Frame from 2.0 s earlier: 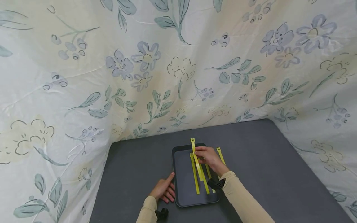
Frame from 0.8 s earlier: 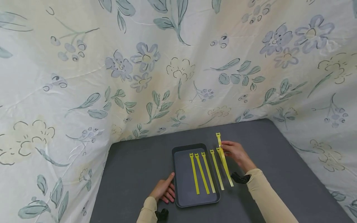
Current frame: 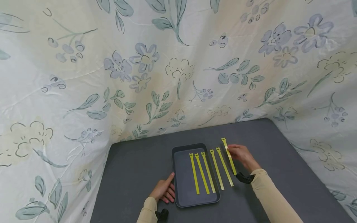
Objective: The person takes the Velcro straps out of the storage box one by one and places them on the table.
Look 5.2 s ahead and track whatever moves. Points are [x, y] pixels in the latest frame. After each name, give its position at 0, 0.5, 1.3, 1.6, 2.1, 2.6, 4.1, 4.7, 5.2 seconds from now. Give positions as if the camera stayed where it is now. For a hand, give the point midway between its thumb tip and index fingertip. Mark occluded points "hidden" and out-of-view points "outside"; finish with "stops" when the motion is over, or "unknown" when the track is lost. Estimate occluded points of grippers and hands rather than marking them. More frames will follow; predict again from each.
right hand: [229, 148] [230, 153] [229, 156] [229, 156] [229, 155] [228, 148] [196, 149] [195, 156] [195, 164]

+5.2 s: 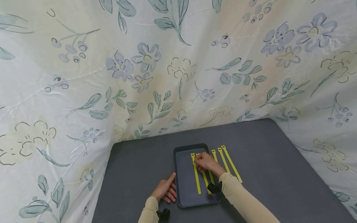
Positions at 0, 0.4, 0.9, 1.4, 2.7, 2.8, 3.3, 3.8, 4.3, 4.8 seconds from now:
yellow Velcro strap: [196, 173] [196, 174] [195, 174] [194, 175] [193, 175] [192, 174] [193, 173] [189, 172] [187, 167] [189, 163]
right hand: [196, 163] [195, 168] [193, 168] [192, 171] [192, 171] [191, 171] [188, 168] [187, 165] [187, 161] [189, 156]

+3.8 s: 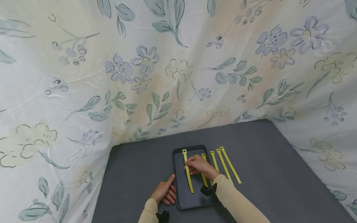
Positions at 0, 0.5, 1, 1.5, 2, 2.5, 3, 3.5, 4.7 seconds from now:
yellow Velcro strap: [188, 172] [186, 166] [188, 163] [192, 161] [197, 157] [202, 153] [208, 151] [216, 150] [236, 153]
right hand: [186, 164] [186, 160] [188, 156] [190, 153] [196, 148] [200, 145] [206, 142] [214, 139] [234, 143]

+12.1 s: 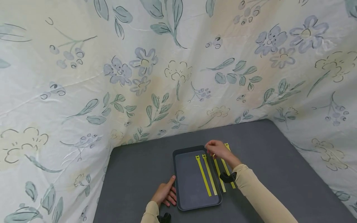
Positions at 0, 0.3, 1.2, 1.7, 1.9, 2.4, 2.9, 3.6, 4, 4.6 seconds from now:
yellow Velcro strap: [204, 175] [204, 175] [204, 175] [203, 176] [202, 176] [200, 178] [199, 177] [199, 178] [199, 177] [194, 172]
right hand: [207, 147] [204, 154] [198, 161] [195, 163] [195, 163] [197, 174] [198, 177] [198, 176] [197, 174] [191, 167]

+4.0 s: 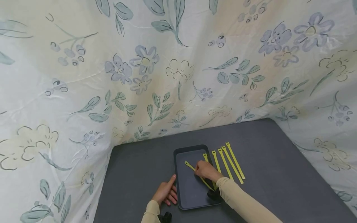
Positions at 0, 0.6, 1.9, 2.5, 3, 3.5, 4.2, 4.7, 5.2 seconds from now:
yellow Velcro strap: [200, 177] [195, 172] [197, 158] [212, 152] [223, 150] [235, 146] [242, 151] [242, 156] [241, 157]
right hand: [198, 174] [193, 167] [196, 151] [210, 144] [219, 141] [232, 138] [240, 144] [241, 150] [241, 151]

